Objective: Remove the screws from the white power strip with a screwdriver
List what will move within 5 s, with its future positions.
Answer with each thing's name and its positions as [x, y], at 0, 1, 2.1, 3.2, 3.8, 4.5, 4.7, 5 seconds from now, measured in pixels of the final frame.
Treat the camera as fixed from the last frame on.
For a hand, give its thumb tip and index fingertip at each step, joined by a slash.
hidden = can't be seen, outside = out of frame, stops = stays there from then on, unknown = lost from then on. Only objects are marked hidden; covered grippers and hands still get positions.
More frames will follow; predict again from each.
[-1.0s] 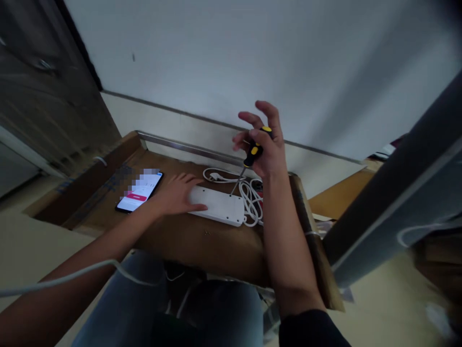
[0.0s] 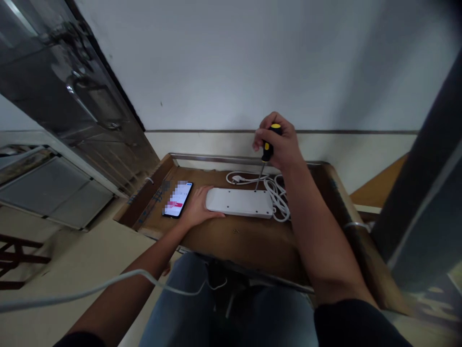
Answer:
black and yellow screwdriver: [266, 154] [264, 152] [263, 151] [251, 149] [260, 153] [263, 143] [277, 138] [241, 172]
right hand: [252, 133]/[266, 132] [254, 144]/[252, 141] [259, 128]/[258, 135] [239, 127]/[246, 130] [256, 124]/[255, 137] [251, 118]/[250, 131] [242, 118]/[240, 135] [233, 121]/[237, 145]

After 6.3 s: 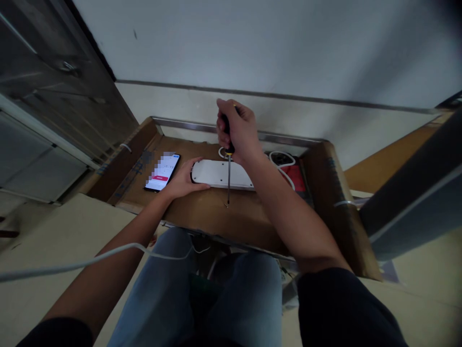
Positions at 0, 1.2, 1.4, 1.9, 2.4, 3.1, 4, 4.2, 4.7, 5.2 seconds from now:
black and yellow screwdriver: [230, 148] [257, 126] [255, 127] [247, 132] [249, 131] [236, 134] [227, 133] [220, 136] [222, 135] [223, 139]
right hand: [219, 80]/[222, 117] [288, 49]/[272, 89] [290, 47]/[269, 90] [271, 60]/[257, 99] [272, 61]/[260, 96] [249, 57]/[242, 105] [238, 65]/[223, 105] [210, 85]/[217, 109] [218, 88]/[218, 104] [210, 102]/[221, 106]

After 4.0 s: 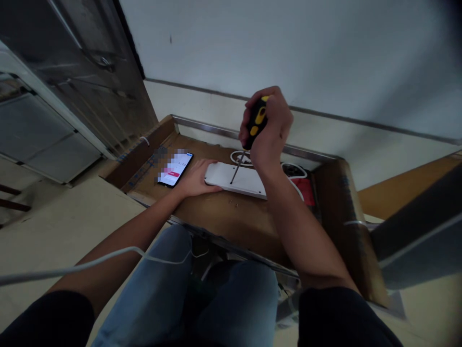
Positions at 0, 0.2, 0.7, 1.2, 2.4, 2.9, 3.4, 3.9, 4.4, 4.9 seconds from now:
black and yellow screwdriver: [250, 138] [243, 140] [245, 139] [245, 143] [245, 139] [246, 139] [243, 140] [243, 142] [242, 141] [239, 139]
right hand: [273, 77]/[249, 112] [244, 93]/[244, 114] [249, 95]/[245, 110] [241, 108]/[248, 112] [256, 97]/[238, 108] [265, 88]/[241, 112] [254, 100]/[244, 113] [248, 109]/[247, 111] [245, 115]/[243, 111] [234, 113]/[243, 112]

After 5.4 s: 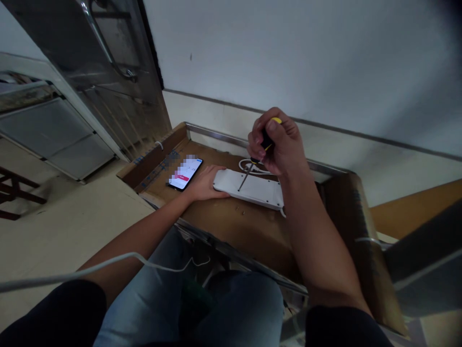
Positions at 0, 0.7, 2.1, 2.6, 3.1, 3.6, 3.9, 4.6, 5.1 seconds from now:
right hand: [267, 119]/[260, 129] [251, 128]/[269, 121] [241, 144]/[249, 133] [259, 142]/[248, 132] [239, 137]/[258, 133] [256, 143]/[245, 133] [261, 145]/[253, 132] [247, 140]/[273, 132] [263, 150]/[257, 134]

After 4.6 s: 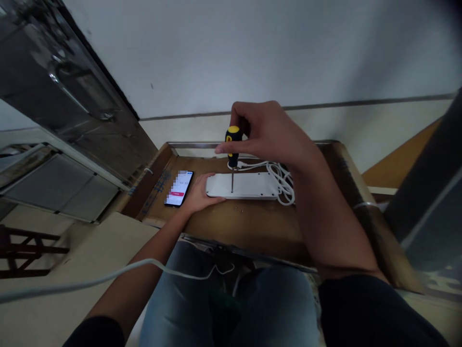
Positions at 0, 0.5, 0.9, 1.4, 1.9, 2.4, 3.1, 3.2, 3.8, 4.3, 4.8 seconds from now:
black and yellow screwdriver: [233, 154] [232, 155] [232, 151] [230, 151] [234, 153] [229, 161] [252, 129] [254, 126] [252, 127] [249, 130] [248, 129]
small dark screw: hidden hidden hidden [229, 193] [231, 208] [234, 208] hidden hidden hidden hidden hidden
right hand: [211, 150]/[233, 134] [226, 154]/[220, 141] [214, 147]/[235, 136] [206, 130]/[239, 132] [221, 131]/[247, 131] [216, 142]/[234, 143] [250, 105]/[272, 110] [253, 100]/[276, 106] [250, 103]/[270, 109] [248, 108]/[266, 111] [247, 108]/[266, 111]

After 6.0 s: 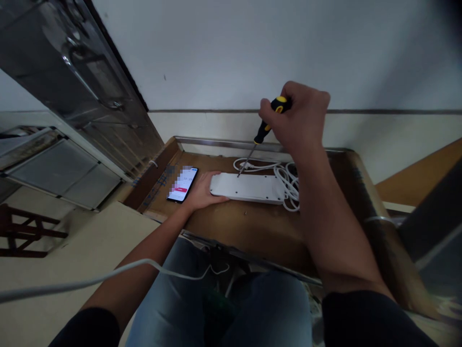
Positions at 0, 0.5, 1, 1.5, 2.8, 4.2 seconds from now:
black and yellow screwdriver: [263, 129] [259, 131] [246, 131] [241, 132] [239, 135] [241, 137]
right hand: [264, 104]/[285, 111] [253, 106]/[277, 113] [238, 121]/[235, 101] [238, 115]/[228, 104] [228, 116]/[243, 109] [229, 117]/[233, 111]

